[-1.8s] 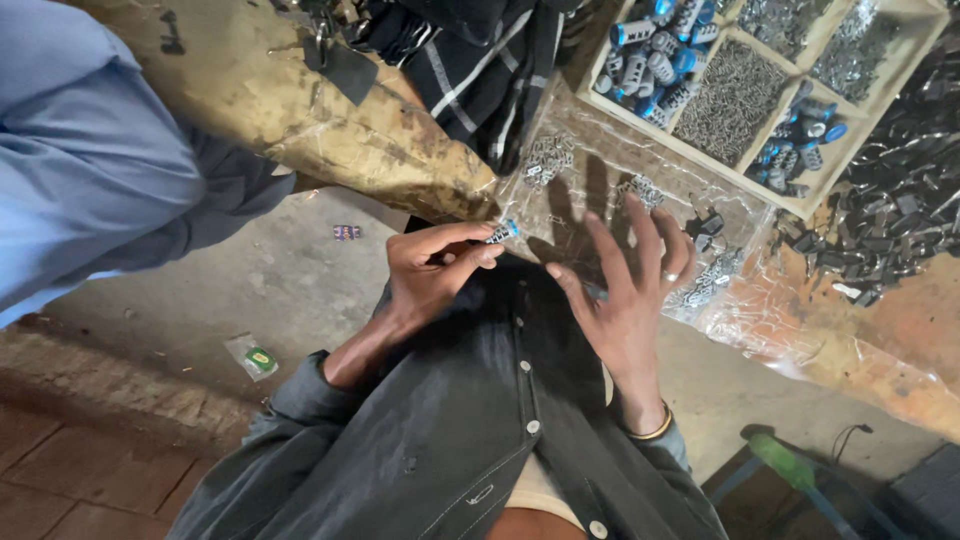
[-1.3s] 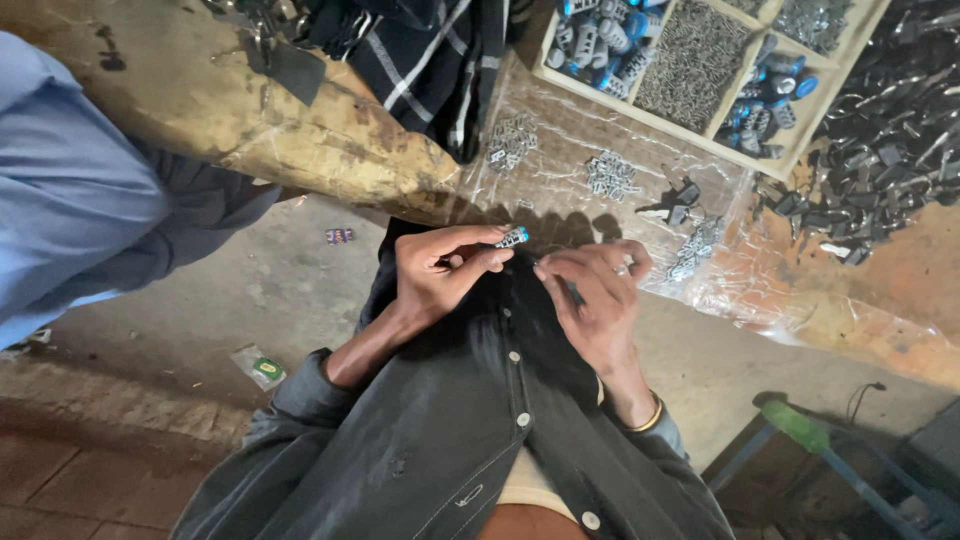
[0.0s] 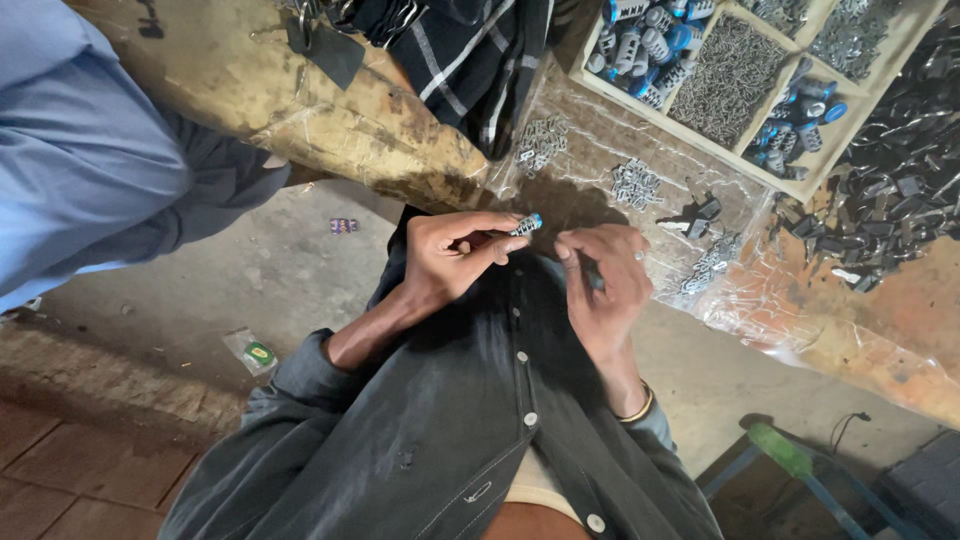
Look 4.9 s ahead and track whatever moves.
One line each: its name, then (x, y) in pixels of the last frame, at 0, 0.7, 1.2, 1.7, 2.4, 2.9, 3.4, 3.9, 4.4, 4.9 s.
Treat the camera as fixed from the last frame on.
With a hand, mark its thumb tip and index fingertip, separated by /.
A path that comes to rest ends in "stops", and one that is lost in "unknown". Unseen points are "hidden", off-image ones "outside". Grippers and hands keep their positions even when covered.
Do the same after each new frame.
silver lock cylinder with blue cap: (526, 225) (524, 223) (517, 226) (561, 256) (569, 267) (557, 256) (559, 256) (568, 258) (575, 260) (588, 312)
left hand: (513, 243)/(514, 222) (509, 241)/(510, 221) (499, 241)/(500, 225) (548, 271)/(549, 250) (553, 281)/(553, 263) (543, 271)/(544, 250) (544, 271)/(545, 249) (551, 271)/(553, 250) (550, 275)/(558, 258) (564, 321)/(574, 306)
right hand: (559, 245)/(566, 242) (533, 241)/(536, 226) (546, 268)/(555, 257) (586, 273)/(606, 265) (650, 291)/(679, 277) (629, 307)/(689, 281) (624, 309)/(680, 287) (611, 296)/(621, 295) (571, 278)/(596, 271) (576, 323)/(592, 320)

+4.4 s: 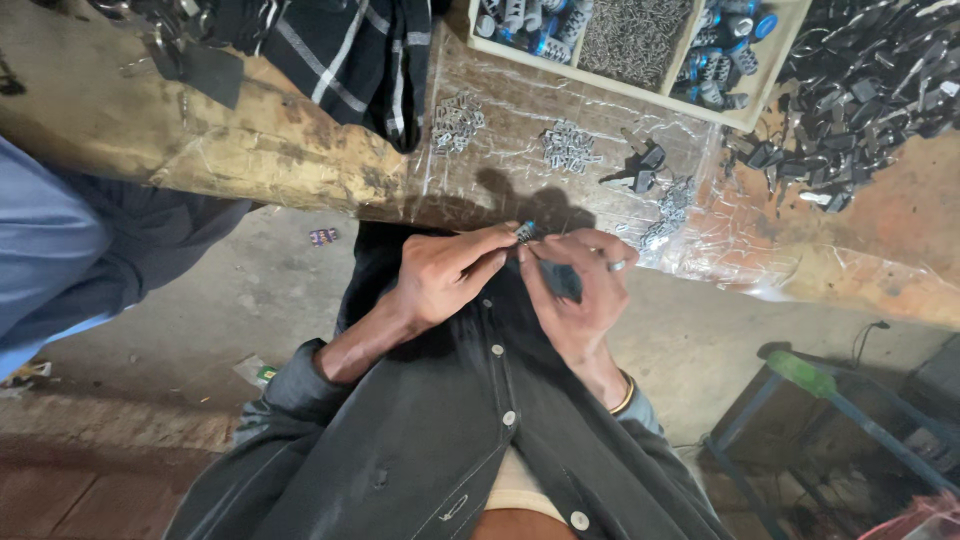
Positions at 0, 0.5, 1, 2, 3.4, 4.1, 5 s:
silver lock cylinder with blue cap: (525, 233) (552, 283) (519, 243) (521, 230) (519, 242) hidden hidden
black-headed keys on a ring: (641, 165) (641, 165) (641, 165) (641, 165) (562, 249) hidden hidden
left hand: (504, 252)/(507, 234) (528, 297)/(535, 280) (504, 263)/(502, 243) (503, 253)/(505, 233) (511, 253)/(514, 231) (508, 298)/(514, 262) (667, 86)/(659, 66)
right hand: (525, 252)/(546, 240) (543, 296)/(556, 291) (597, 262)/(629, 238) (524, 251)/(542, 236) (543, 251)/(543, 234) (874, 120)/(907, 112) (892, 183)/(884, 167)

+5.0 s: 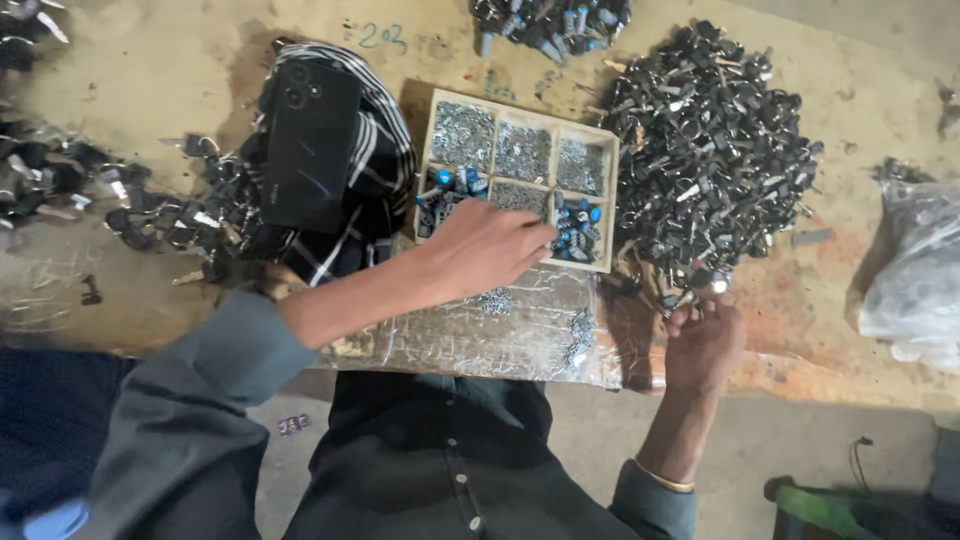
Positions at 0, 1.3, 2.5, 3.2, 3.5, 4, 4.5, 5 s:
silver lock cylinder with blue cap: hidden (567, 217) (502, 199) (508, 191) (505, 198) (508, 202) stops
black-headed keys on a ring: (678, 299) (622, 307) hidden hidden hidden hidden hidden hidden
left hand: (543, 255)/(536, 245) (574, 230)/(564, 211) (501, 211)/(506, 183) (501, 204)/(506, 182) (506, 210)/(503, 187) (510, 214)/(504, 194) stops
right hand: (723, 299)/(715, 289) (632, 310)/(632, 315) (523, 223)/(525, 208) (532, 194)/(539, 187) (530, 198)/(522, 195) (526, 200)/(519, 192) (520, 204)/(514, 195) (529, 205)/(528, 194)

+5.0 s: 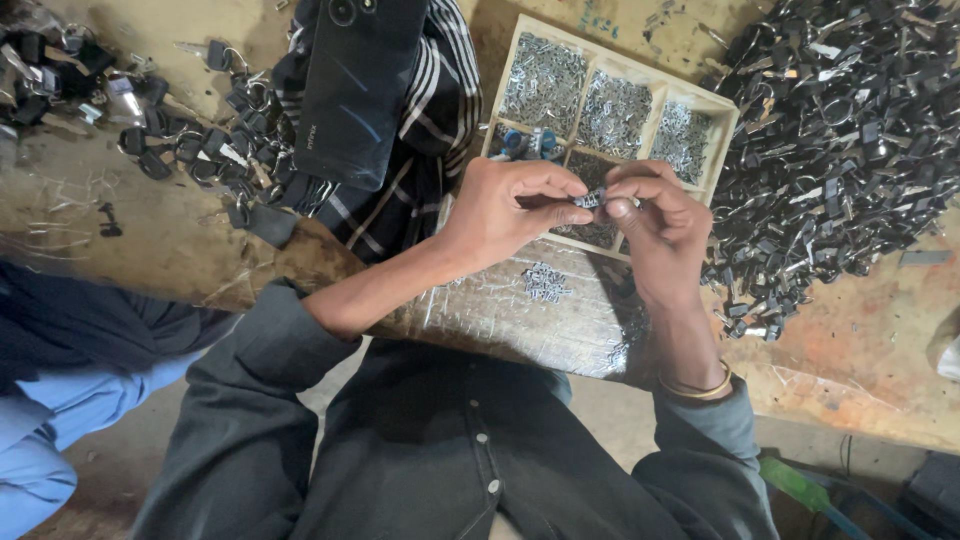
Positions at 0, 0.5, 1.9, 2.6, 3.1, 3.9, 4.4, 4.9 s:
left hand: (581, 216)/(580, 192) (584, 221)/(581, 195) (579, 214)/(582, 196) (580, 214)/(577, 198) (580, 213)/(579, 193) (576, 215)/(573, 196) (576, 214)/(578, 199) (574, 226)/(571, 212)
right hand: (605, 205)/(608, 193) (597, 207)/(598, 196) (613, 198)/(610, 183) (609, 199)/(606, 191) (609, 206)/(603, 183) (603, 200)/(604, 194) (606, 214)/(606, 193) (618, 312)/(623, 295)

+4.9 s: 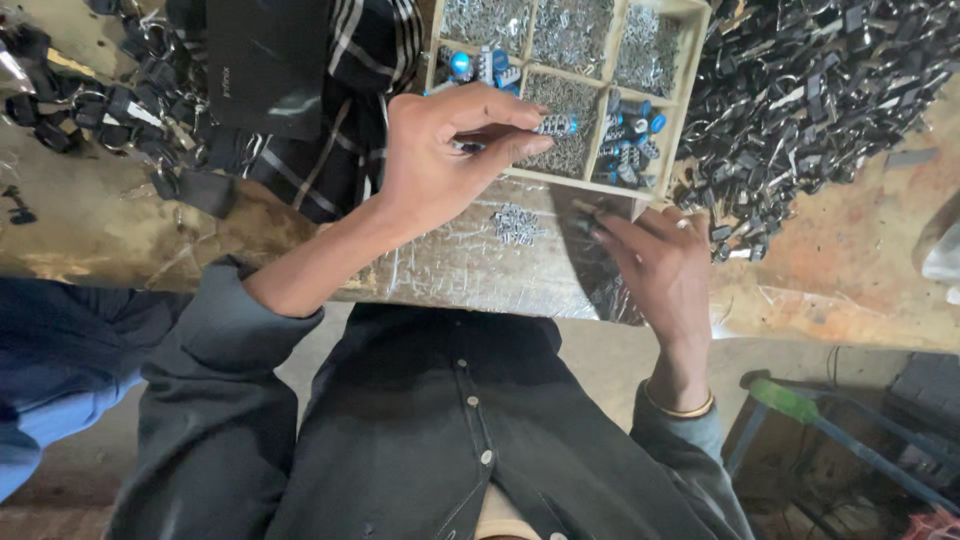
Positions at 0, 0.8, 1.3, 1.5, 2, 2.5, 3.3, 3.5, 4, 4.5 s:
silver lock cylinder with blue cap: (557, 125) (353, 268) (406, 306) (415, 309) (432, 313) (454, 310) (436, 308) (469, 315) (484, 315) (474, 313)
black-headed keys on a ring: (594, 222) (581, 238) stops
left hand: (539, 138)/(534, 121) (348, 284)/(326, 269) (402, 319)/(386, 308) (412, 323)/(395, 307) (430, 325)/(418, 308) (449, 323)/(442, 306) (431, 323)/(420, 307) (462, 330)/(455, 312) (470, 334)/(468, 322) (468, 329)/(459, 312)
right hand: (599, 237)/(603, 217) (381, 319)/(395, 214) (455, 306)/(463, 260) (448, 324)/(462, 276) (484, 327)/(479, 319) (482, 317)/(487, 313) (471, 321)/(466, 313) (505, 318)/(503, 311) (494, 331)/(510, 321) (556, 329)/(565, 310)

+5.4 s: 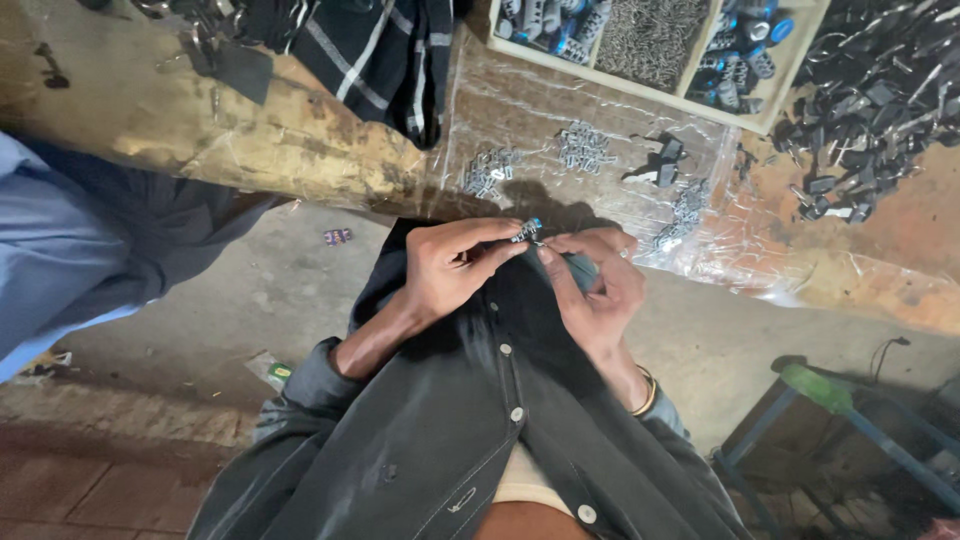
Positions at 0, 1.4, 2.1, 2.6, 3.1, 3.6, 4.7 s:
silver lock cylinder with blue cap: (526, 229) (511, 219) (469, 218) (495, 221) (473, 218) (500, 219) (536, 282)
left hand: (516, 247)/(512, 224) (503, 240)/(499, 216) (461, 240)/(454, 217) (479, 242)/(478, 222) (465, 240)/(459, 214) (490, 241)/(486, 216) (530, 291)/(532, 270)
right hand: (545, 250)/(563, 240) (533, 247)/(536, 238) (503, 243)/(501, 225) (501, 242)/(512, 217) (506, 236)/(520, 211) (546, 230)/(539, 215) (589, 229)/(599, 198)

